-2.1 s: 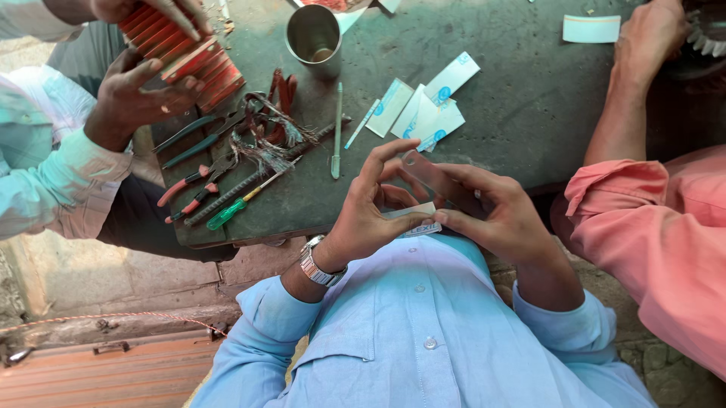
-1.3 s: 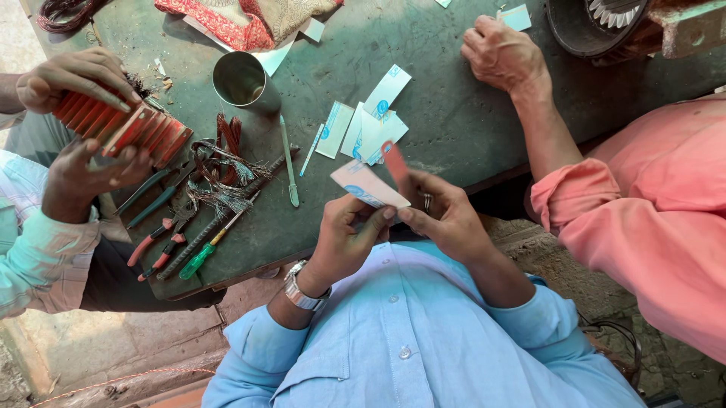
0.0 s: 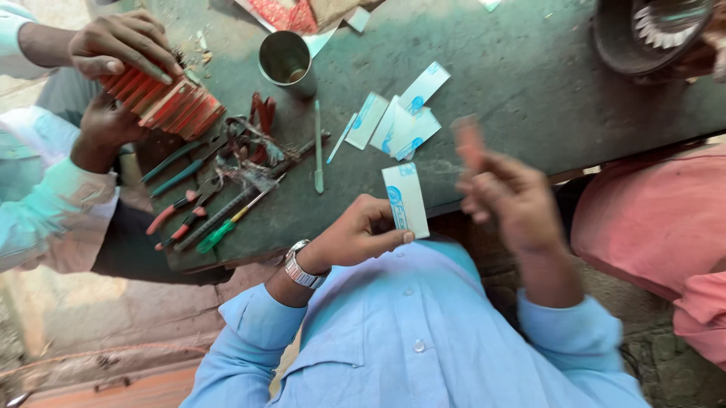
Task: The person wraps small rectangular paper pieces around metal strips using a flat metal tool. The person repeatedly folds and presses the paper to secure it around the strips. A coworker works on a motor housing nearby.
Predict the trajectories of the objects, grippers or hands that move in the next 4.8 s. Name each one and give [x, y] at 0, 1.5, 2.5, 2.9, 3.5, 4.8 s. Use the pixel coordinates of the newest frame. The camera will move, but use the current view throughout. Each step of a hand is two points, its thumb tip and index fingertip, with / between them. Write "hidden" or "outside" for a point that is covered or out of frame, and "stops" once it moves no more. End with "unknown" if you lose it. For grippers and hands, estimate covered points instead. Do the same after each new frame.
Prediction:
short steel ruler: [472, 150] [417, 188] [412, 183] [409, 182] [414, 188] [439, 167]
white paper piece with blue print: [405, 201] [418, 208] [417, 205] [415, 204] [422, 205] [390, 199]
left hand: [409, 238]/[413, 235] [423, 198]/[430, 190] [420, 193]/[422, 187] [419, 193]/[421, 187] [424, 197]/[428, 191] [396, 189]/[394, 165]
right hand: [483, 179]/[475, 157] [435, 203]/[429, 184] [439, 203]/[429, 187] [437, 203]/[427, 189] [438, 194]/[427, 178] [446, 186]/[447, 177]

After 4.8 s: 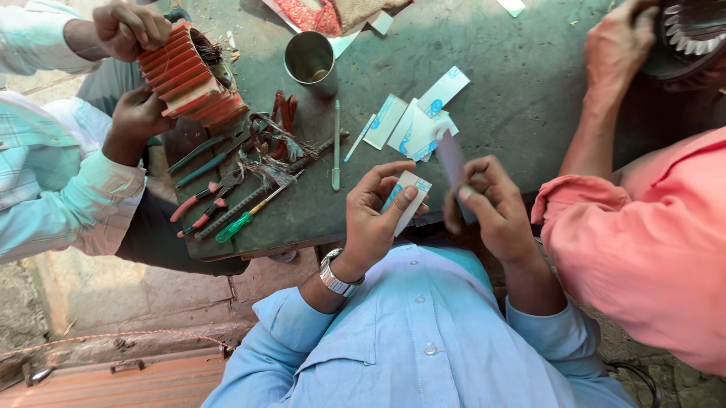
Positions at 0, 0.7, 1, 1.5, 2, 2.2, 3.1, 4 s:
short steel ruler: [456, 172] [468, 209] [495, 197] [504, 170] [519, 167] [512, 167] [506, 177] [501, 166]
white paper piece with blue print: [406, 201] [425, 200] [426, 208] [439, 211] [444, 204] [443, 209] [448, 202] [438, 199]
left hand: [413, 192]/[412, 169] [421, 196]/[419, 191] [426, 200]/[424, 195] [435, 207]/[432, 206] [439, 206]/[439, 197] [441, 200]/[437, 195] [442, 195]/[441, 194] [432, 197]/[431, 193]
right hand: [462, 191]/[463, 182] [431, 199]/[433, 192] [436, 203]/[439, 196] [446, 211]/[449, 205] [454, 202]/[457, 200] [452, 200]/[454, 198] [452, 195]/[457, 190] [448, 193]/[451, 188]

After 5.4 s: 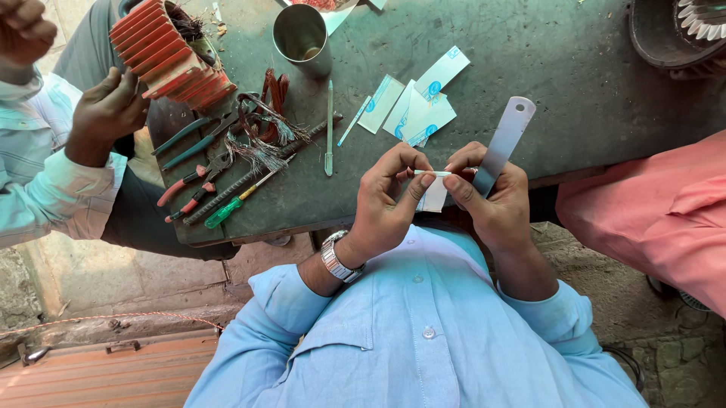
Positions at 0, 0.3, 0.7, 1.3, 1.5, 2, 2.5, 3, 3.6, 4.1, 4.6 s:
short steel ruler: [504, 145] [488, 133] [448, 162] [364, 157] [333, 159] [327, 153] [449, 145] [455, 167] [504, 128] [487, 131] hidden
white paper piece with blue print: [432, 192] [440, 211] [424, 193] [364, 189] [333, 199] [317, 188] [372, 187] [423, 199] [438, 136] [425, 139] [432, 147]
left hand: [432, 177]/[428, 174] [436, 188]/[436, 187] [425, 179]/[422, 176] [359, 178]/[349, 175] [330, 185]/[320, 180] [300, 182]/[290, 176] [373, 175]/[376, 165] [440, 202]/[433, 140] [457, 185]/[456, 160] [445, 166]/[448, 167] [443, 177]/[440, 181]
right hand: [448, 182]/[451, 177] [466, 181]/[458, 181] [456, 174]/[445, 155] [374, 177]/[364, 150] [346, 176]/[331, 160] [341, 170]/[334, 148] [449, 170]/[455, 133] [458, 198]/[450, 146] [480, 157]/[517, 108] [465, 160]/[499, 113] [453, 182]/[441, 160]

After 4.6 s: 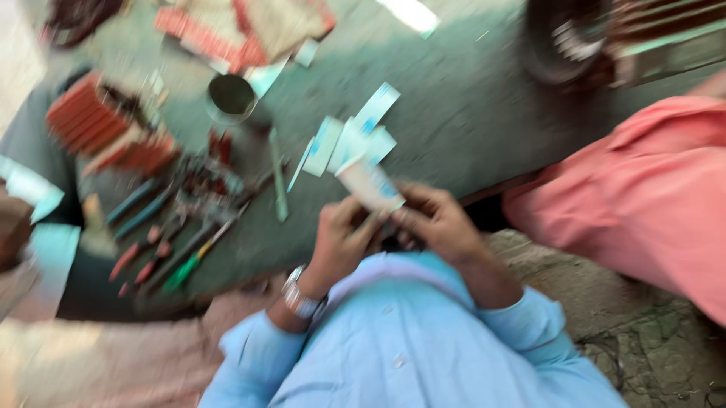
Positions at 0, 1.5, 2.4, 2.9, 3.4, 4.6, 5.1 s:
short steel ruler: hidden [497, 162] [425, 191] [391, 207] [392, 220] [461, 198] [407, 224]
white paper piece with blue print: [370, 186] [339, 218] [369, 233] [383, 256] [394, 264] [346, 236] [389, 245]
left hand: [384, 212]/[383, 216] [363, 241]/[365, 249] [365, 235]/[349, 210] [385, 223]/[382, 222] [389, 231]/[387, 230] [333, 211]/[332, 209] [386, 237]/[382, 234]
right hand: [396, 215]/[383, 195] [496, 180]/[487, 161] [396, 213]/[403, 171] [388, 230]/[382, 184] [385, 240]/[379, 198] [455, 220]/[464, 187] [395, 241]/[398, 225]

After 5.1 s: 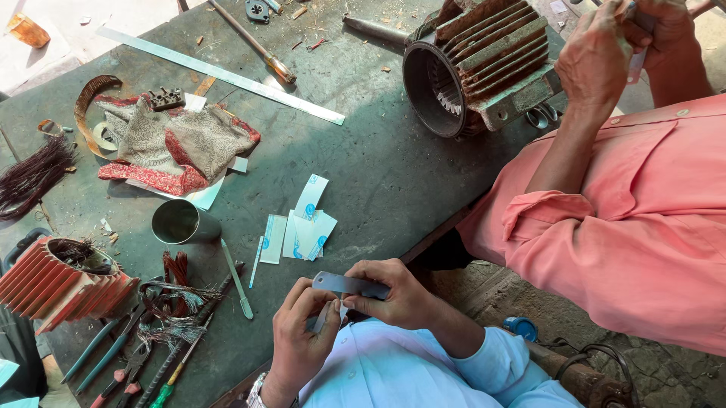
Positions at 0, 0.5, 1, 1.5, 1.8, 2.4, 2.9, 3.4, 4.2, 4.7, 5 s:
short steel ruler: [352, 286] [360, 253] [349, 260] [339, 268] [332, 271] [325, 277] [395, 216] [401, 246] [403, 239] [400, 273] [399, 294]
white paper piece with blue print: [341, 309] [321, 297] [311, 290] [301, 288] [317, 290] [311, 288] [303, 293] [336, 213] [414, 159] stops
white paper piece with blue print: [311, 197] [311, 197] [311, 197] [311, 197] [311, 197] [311, 197] [311, 197] [311, 197] [315, 211] [382, 293] [386, 309]
left hand: [337, 303]/[333, 301] [327, 302]/[321, 286] [318, 299]/[297, 271] [327, 295]/[329, 294] [338, 299]/[340, 295] [334, 306]/[339, 306] [322, 313]/[326, 307] [363, 229]/[357, 226] [331, 220]/[309, 197] [398, 302]/[397, 303] [387, 297]/[397, 302]
right hand: [345, 304]/[344, 288] [346, 274]/[353, 265] [339, 287]/[344, 272] [335, 295]/[333, 268] [339, 285]/[322, 268] [337, 293]/[321, 282] [399, 233]/[392, 215] [405, 264]/[398, 250] [411, 251]/[398, 233] [404, 291]/[397, 280] [407, 305]/[394, 292]

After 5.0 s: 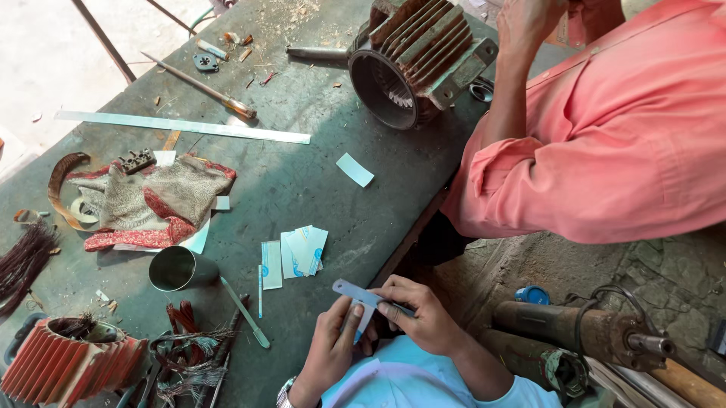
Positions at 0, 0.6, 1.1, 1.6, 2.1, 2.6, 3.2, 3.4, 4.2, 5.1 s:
short steel ruler: [372, 299] [359, 315] [356, 301] [353, 299] [350, 297] [350, 301] [349, 305] [348, 301] [349, 303] [358, 305]
white paper piece with blue print: [364, 317] [355, 343] [344, 328] [325, 323] [320, 329] [316, 333] [313, 337] [313, 336] [319, 335] [323, 335]
left hand: [361, 305]/[373, 307] [363, 324]/[371, 315] [356, 309]/[363, 308] [363, 308]/[369, 299] [360, 306]/[366, 296] [359, 308]/[364, 299] stops

